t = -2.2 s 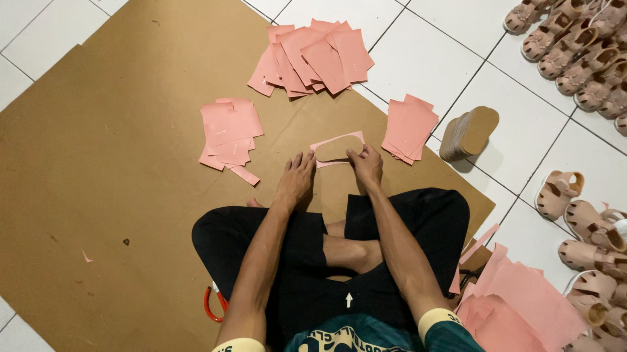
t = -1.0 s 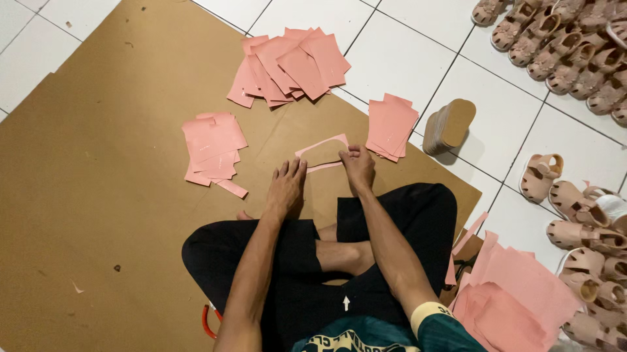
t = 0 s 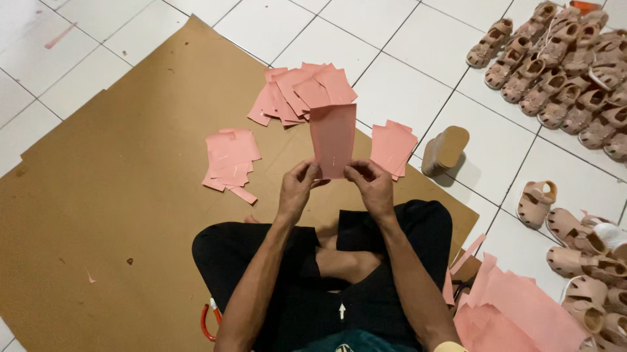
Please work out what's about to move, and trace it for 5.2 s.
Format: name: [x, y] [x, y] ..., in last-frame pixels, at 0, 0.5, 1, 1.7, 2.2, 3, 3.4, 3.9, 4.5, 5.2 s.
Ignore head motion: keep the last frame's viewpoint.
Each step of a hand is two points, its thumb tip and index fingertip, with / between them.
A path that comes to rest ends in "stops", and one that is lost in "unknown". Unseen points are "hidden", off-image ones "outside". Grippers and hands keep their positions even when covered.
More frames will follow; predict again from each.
pink sheet: [333, 141] [349, 72] [344, 137] [339, 163] [343, 165] [337, 167] [341, 165] [349, 173] [346, 128] [322, 136]
left hand: [317, 164]/[326, 163] [308, 113]/[320, 100] [290, 142]/[237, 119] [331, 161]/[335, 148] [345, 168]/[343, 151] [331, 164]/[334, 146] [339, 166]/[340, 152] [345, 166]/[343, 152] [322, 165]/[318, 149] [314, 150]/[318, 149]
right hand: [347, 170]/[348, 165] [367, 116]/[362, 110] [379, 116]/[377, 103] [361, 125]/[359, 116] [362, 129]/[367, 116] [356, 135]/[357, 126] [360, 132]/[358, 125] [353, 137]/[361, 125] [366, 118]/[378, 91] [346, 119]/[351, 107]

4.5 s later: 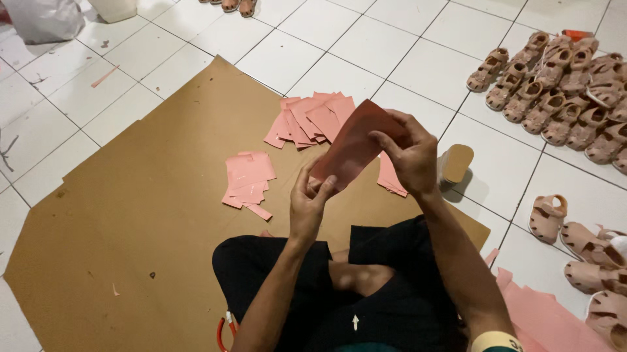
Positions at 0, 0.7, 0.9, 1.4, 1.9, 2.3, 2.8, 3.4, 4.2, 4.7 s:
pink sheet: [355, 145] [333, 151] [346, 134] [348, 125] [351, 123] [352, 124] [357, 127] [344, 157] [341, 186] [344, 187]
brown and grey insole: hidden [331, 121] [345, 119] hidden hidden hidden hidden hidden hidden hidden
left hand: [334, 179]/[330, 165] [326, 165]/[329, 164] [331, 173]/[335, 168] [337, 174]/[339, 166] [339, 176]/[341, 166] [340, 176]/[343, 165] [343, 178]/[346, 167] [327, 191]/[324, 183] [349, 231]/[338, 208] [354, 226]/[338, 203]
right hand: [372, 135]/[383, 111] [354, 134]/[358, 122] [364, 108]/[364, 100] [364, 90]/[367, 85] [367, 88]/[369, 82] [368, 87]/[371, 84] [372, 91]/[376, 87] [358, 133]/[373, 124] [323, 203]/[336, 174] [361, 152]/[357, 148]

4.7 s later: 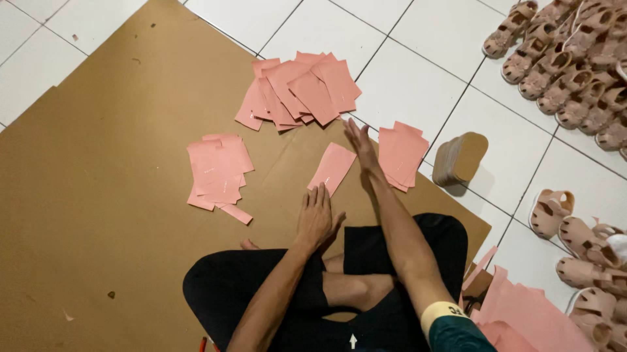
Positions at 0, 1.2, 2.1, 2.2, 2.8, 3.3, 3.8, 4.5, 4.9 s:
pink sheet: [332, 169] [332, 179] [334, 186] [334, 187] [334, 186] [332, 175] [332, 186] [334, 186] [332, 175]
left hand: [342, 214]/[325, 188] [329, 197]/[330, 179] [327, 198]/[329, 180] [328, 200]/[329, 179] [329, 197]/[330, 178] [333, 200]/[330, 177] stops
right hand: [356, 137]/[348, 126] [344, 168]/[349, 163] [335, 161]/[348, 155] [340, 161]/[348, 158] [337, 153]/[352, 152] [321, 193]/[327, 172] [340, 178]/[345, 167] [334, 157]/[346, 154] [327, 194]/[330, 179]

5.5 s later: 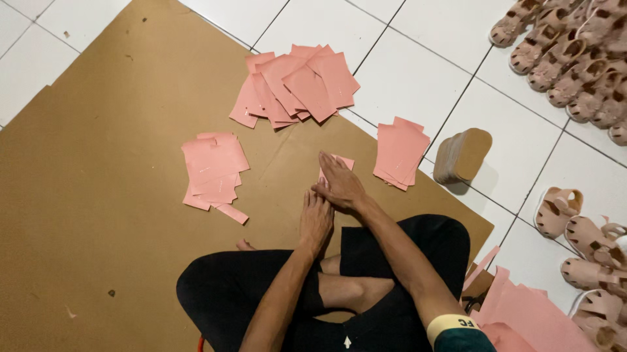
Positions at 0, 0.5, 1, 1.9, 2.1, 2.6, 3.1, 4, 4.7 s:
pink sheet: [336, 170] [329, 179] [318, 175] [318, 178] [323, 168] [321, 179] [322, 176] [327, 194] [330, 188]
left hand: [333, 206]/[327, 183] [331, 195]/[321, 178] [310, 190]/[303, 170] [332, 208]/[316, 179] [327, 216]/[320, 188] [335, 214]/[320, 185] [337, 208]/[321, 177] [319, 198]/[299, 188] [323, 198]/[323, 195]
right hand: [312, 186]/[321, 151] [401, 148]/[374, 137] [323, 197]/[337, 168] [304, 160]/[323, 132] [299, 204]/[306, 171] [310, 164]/[322, 136] [314, 158]/[327, 133] [331, 189]/[343, 177] [342, 189]/[339, 187]

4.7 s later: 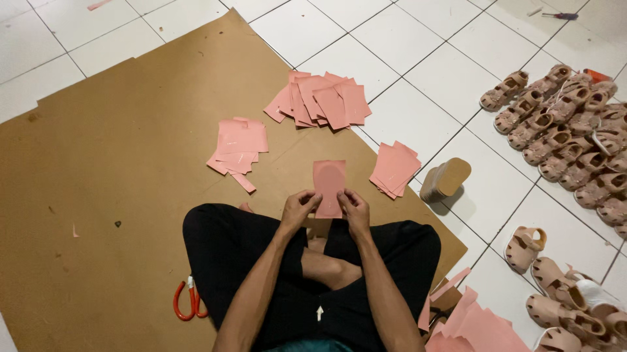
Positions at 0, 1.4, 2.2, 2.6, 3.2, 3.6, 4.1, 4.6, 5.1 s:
pink sheet: [329, 189] [334, 187] [336, 193] [333, 186] [320, 176] [321, 181] [317, 180] [321, 205] [331, 169]
left hand: [321, 194]/[322, 194] [307, 190]/[301, 183] [331, 244]/[325, 211] [332, 199]/[331, 186] [306, 190]/[305, 175] [305, 206]/[306, 184] [310, 205]/[308, 186] [304, 198]/[298, 190] [319, 185]/[321, 181]
right hand: [339, 191]/[337, 190] [364, 180]/[361, 181] [318, 189]/[342, 168] [371, 190]/[363, 187] [309, 203]/[324, 182] [299, 206]/[313, 175] [321, 175]/[330, 155] [335, 202]/[344, 201] [349, 186]/[344, 185]

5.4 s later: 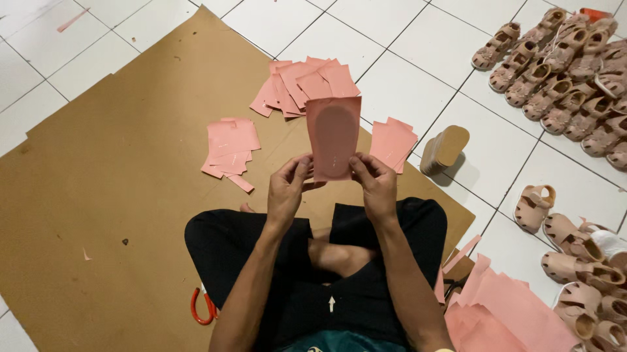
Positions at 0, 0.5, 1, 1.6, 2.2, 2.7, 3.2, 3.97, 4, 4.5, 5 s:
pink sheet: [333, 138] [348, 55] [347, 65] [342, 83] [510, 60] [319, 95] stops
brown and grey insole: [452, 146] [452, 146] [452, 146] [452, 146] [452, 146] [452, 146] [450, 145] [448, 172] [445, 168] [391, 145] [348, 161]
pink sheet: [393, 145] [393, 145] [393, 145] [393, 145] [393, 145] [393, 145] [393, 145] [386, 145] [385, 143] [349, 146] [329, 179]
left hand: [308, 162]/[319, 157] [306, 122]/[300, 112] [330, 130]/[332, 135] [311, 122]/[326, 123] [262, 131]/[272, 148] [245, 207]/[246, 206] [359, 178]/[356, 171] [375, 148]/[368, 151] [372, 146]/[367, 148] [335, 158]/[332, 154] [290, 176]/[280, 165]
right hand: [353, 160]/[349, 156] [359, 110]/[356, 99] [362, 117]/[358, 105] [367, 119]/[355, 116] [449, 115]/[457, 117] [339, 185]/[347, 176] [427, 158]/[452, 152] [420, 175]/[427, 174] [415, 173]/[422, 172] [376, 146]/[375, 146] [338, 167]/[344, 154]

